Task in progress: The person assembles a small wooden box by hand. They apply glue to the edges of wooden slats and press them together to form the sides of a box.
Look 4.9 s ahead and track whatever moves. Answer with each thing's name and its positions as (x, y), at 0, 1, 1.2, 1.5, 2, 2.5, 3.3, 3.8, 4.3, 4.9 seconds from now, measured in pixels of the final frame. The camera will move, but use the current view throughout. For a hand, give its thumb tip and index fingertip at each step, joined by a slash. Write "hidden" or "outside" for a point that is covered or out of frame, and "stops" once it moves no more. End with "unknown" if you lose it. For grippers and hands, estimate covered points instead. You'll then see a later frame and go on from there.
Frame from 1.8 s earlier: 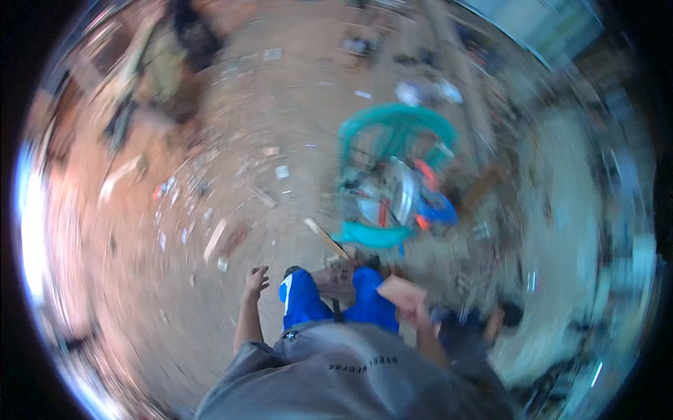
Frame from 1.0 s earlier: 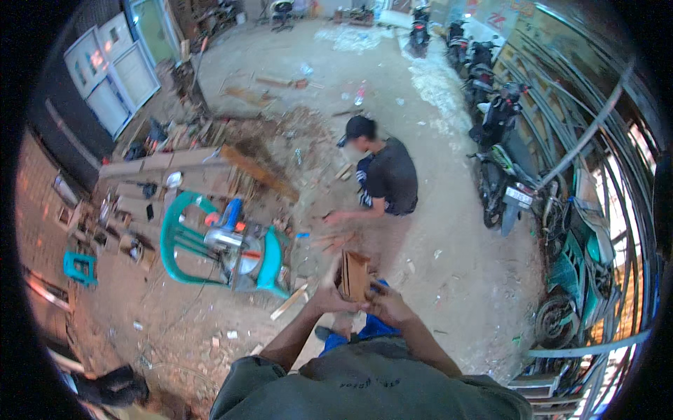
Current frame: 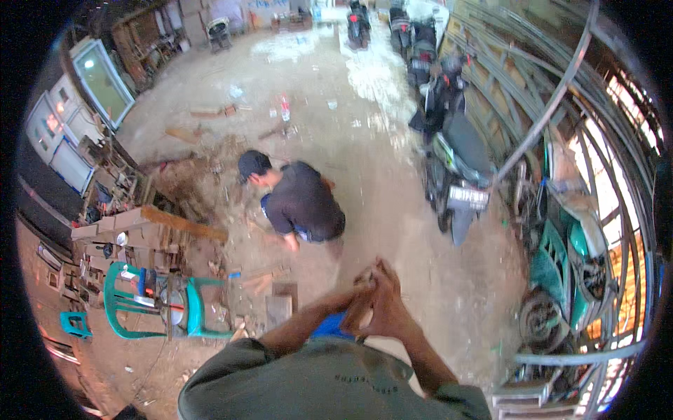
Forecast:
pinkish plywood panel: (360, 310) (385, 92) (380, 72) (379, 49) (376, 54) (337, 45) (269, 40) (247, 50) (233, 76) (231, 101)
thin brown plywood panel: hidden hidden hidden (364, 74) (344, 42) (291, 79) (271, 75) (279, 66) (274, 67) (252, 105)
left hand: (375, 286)/(377, 268) (391, 98)/(388, 107) (379, 76)/(381, 86) (364, 67)/(366, 72) (343, 40)/(344, 44) (295, 77)/(291, 81) (271, 75)/(270, 78) (276, 64)/(278, 67) (271, 65)/(271, 67) (251, 102)/(251, 105)
right hand: (351, 328)/(376, 266) (379, 113)/(393, 94) (381, 94)/(386, 73) (386, 53)/(379, 58) (386, 61)/(383, 63) (344, 50)/(343, 53) (274, 42)/(274, 45) (252, 52)/(252, 53) (239, 76)/(239, 79) (238, 100)/(238, 102)

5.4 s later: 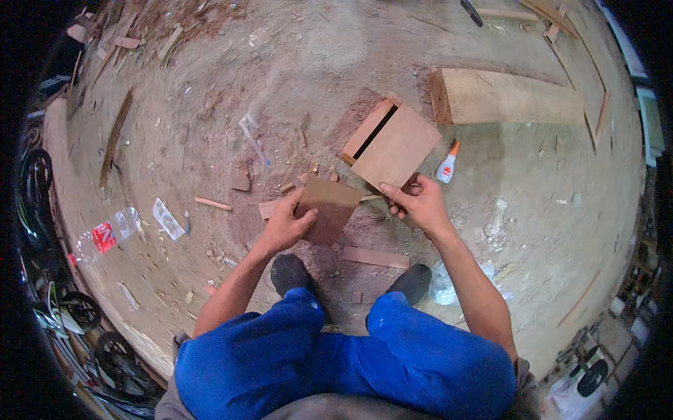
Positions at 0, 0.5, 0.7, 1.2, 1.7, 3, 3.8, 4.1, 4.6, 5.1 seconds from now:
small wooden box frame: (370, 128) (370, 128) (370, 128) hidden hidden (366, 147) (356, 167) (344, 169) (353, 173) (360, 167)
thin brown plywood panel: (327, 210) (328, 215) (342, 211) (375, 144) (340, 179) stops
thin brown plywood panel: hidden hidden (293, 219) (278, 201) (337, 185) (352, 241) stops
left hand: (317, 213)/(320, 193) (314, 219)/(316, 195) (313, 217)/(313, 197) (273, 178)/(278, 171) (332, 152)/(331, 135) (341, 163)/(348, 169) (305, 169)/(334, 164) (305, 168)/(322, 158) (306, 175)/(323, 155) (322, 182)/(329, 145)
right hand: (386, 187)/(394, 189) (372, 229)/(384, 224) (373, 209)/(380, 215) (406, 129)/(410, 139) (423, 134)/(442, 125) (369, 182)/(406, 158) (359, 222)/(353, 206) (364, 202)/(378, 171) (382, 149)/(371, 144) (413, 133)/(379, 133)

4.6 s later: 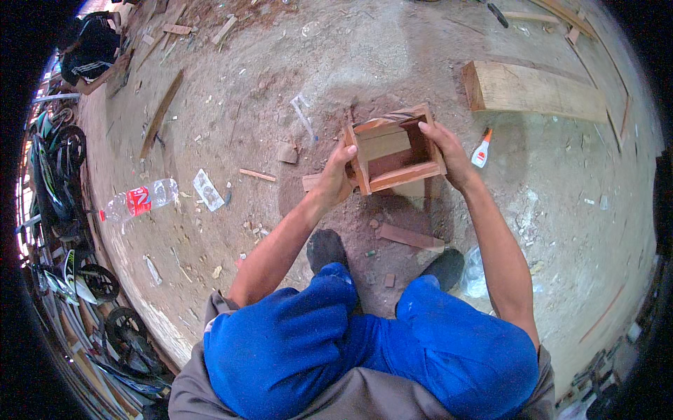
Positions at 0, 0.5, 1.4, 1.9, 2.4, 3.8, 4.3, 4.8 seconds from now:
small wooden box frame: (395, 150) (402, 143) (399, 148) (400, 146) (398, 141) (402, 126) (410, 122) (405, 114)
left hand: (354, 145)/(368, 134) (369, 147)/(375, 123) (387, 143)/(384, 127) (388, 139)/(376, 133) (386, 128)/(368, 134) (396, 114)/(374, 115) (401, 110)/(383, 105) (374, 97)/(369, 108)
right hand: (424, 125)/(412, 126) (451, 112)/(420, 114) (434, 131)/(429, 121) (427, 125)/(426, 131) (423, 121)/(422, 127) (425, 111)/(432, 115) (436, 103)/(438, 101) (444, 97)/(442, 120)

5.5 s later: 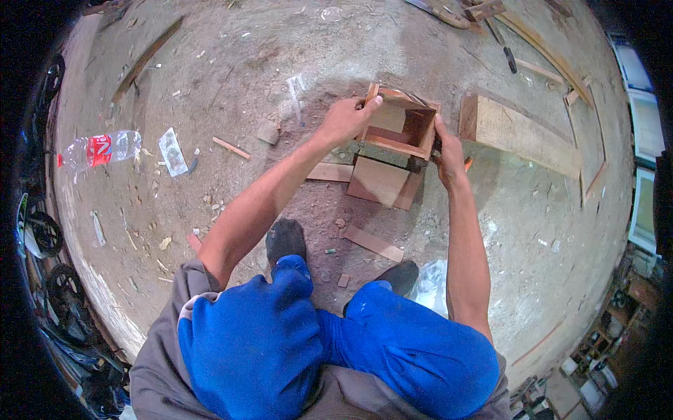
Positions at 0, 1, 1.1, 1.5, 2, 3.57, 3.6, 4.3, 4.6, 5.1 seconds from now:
small wooden box frame: (400, 124) (390, 152) (389, 163) (382, 204) (367, 225) (377, 235) (377, 235) (373, 236) (377, 235) (371, 232)
pinkish plywood panel: hidden hidden hidden (390, 172) (378, 195) (379, 208) stops
left hand: (383, 102)/(366, 106) (359, 173)/(365, 124) (353, 182)/(366, 130) (340, 199)/(362, 168) (327, 208)/(350, 196) (353, 230)/(359, 189) (353, 230)/(359, 189) (347, 211)/(349, 181) (344, 211)/(352, 198) (356, 244)/(357, 195)
right hand: (441, 118)/(425, 128) (402, 189)/(434, 144) (400, 197)/(433, 152) (397, 221)/(431, 188) (412, 228)/(417, 220) (408, 230)/(414, 220) (407, 229)/(414, 219) (409, 230)/(415, 218) (410, 229)/(417, 218) (409, 233)/(421, 217)

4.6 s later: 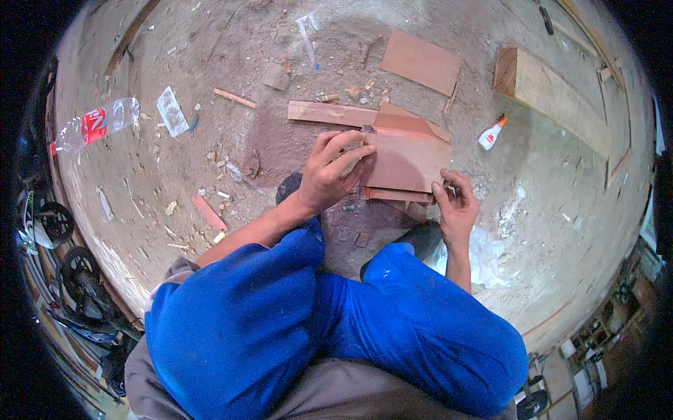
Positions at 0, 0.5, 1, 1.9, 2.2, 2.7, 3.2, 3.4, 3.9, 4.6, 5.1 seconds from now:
small wooden box frame: (400, 192) (394, 188) (405, 183) (420, 80) (421, 81) (409, 70) (411, 78) (412, 74) (384, 28) (390, 29) (391, 32)
pinkish plywood panel: (406, 163) (406, 163) (408, 154) (422, 55) (423, 54) (417, 42) (419, 48) (419, 44) (379, 1) (384, 2) (391, 2)
left hand: (363, 164)/(372, 149) (376, 202)/(379, 146) (371, 166)/(381, 140) (389, 88)/(393, 33) (388, 90)/(394, 33) (383, 75)/(382, 26) (379, 87)/(385, 26) (381, 80)/(380, 21) (355, 47)/outside (359, 28)/outside (363, 10)/outside
right hand: (437, 187)/(445, 175) (435, 191)/(449, 174) (421, 205)/(451, 171) (451, 90)/(468, 69) (451, 91)/(467, 69) (452, 80)/(464, 58) (475, 188)/(485, 183) (428, 206)/(440, 194) (395, 214)/(407, 199) (481, 158)/(491, 144) (481, 127)/(500, 133)

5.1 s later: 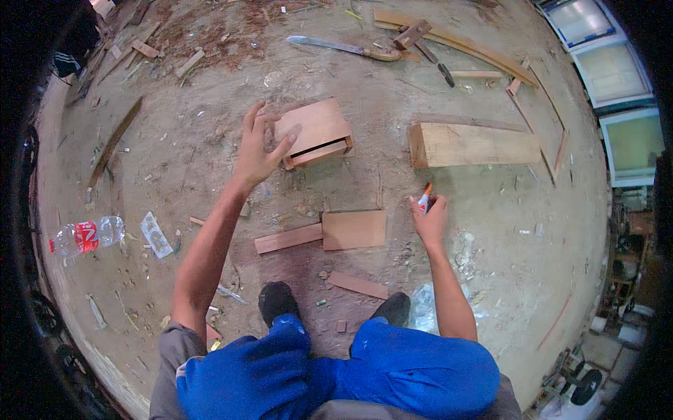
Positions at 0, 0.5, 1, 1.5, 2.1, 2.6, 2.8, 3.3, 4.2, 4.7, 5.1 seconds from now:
small wooden box frame: (318, 152) (325, 151) (327, 150) (331, 205) (336, 201) (337, 204) (336, 205) (323, 202) stops
pinkish plywood panel: (312, 126) (319, 124) (321, 126) (330, 183) (332, 179) (329, 179) (325, 177) stops
white glue bottle with orange cap: (424, 201) (422, 206) (422, 214) (417, 230) (414, 233) (406, 232) (403, 231) (401, 242) (393, 246) (394, 238) (398, 250)
left hand: (293, 139)/(278, 116) (324, 150)/(315, 95) (335, 153)/(324, 100) (331, 216)/(352, 165) (340, 211)/(350, 163) (339, 204)/(351, 156) (333, 204)/(349, 159) (381, 250)/(381, 235) (382, 245)/(371, 258) (373, 232)/(367, 256) (382, 253)/(370, 254)
right hand: (414, 200)/(433, 198) (419, 209)/(429, 203) (419, 219)/(426, 211) (420, 231)/(424, 221) (412, 239)/(419, 229) (407, 239)/(409, 228) (404, 239)/(406, 226) (404, 251)/(403, 232) (401, 245)/(396, 235) (400, 241)/(399, 226) (396, 249)/(393, 240)

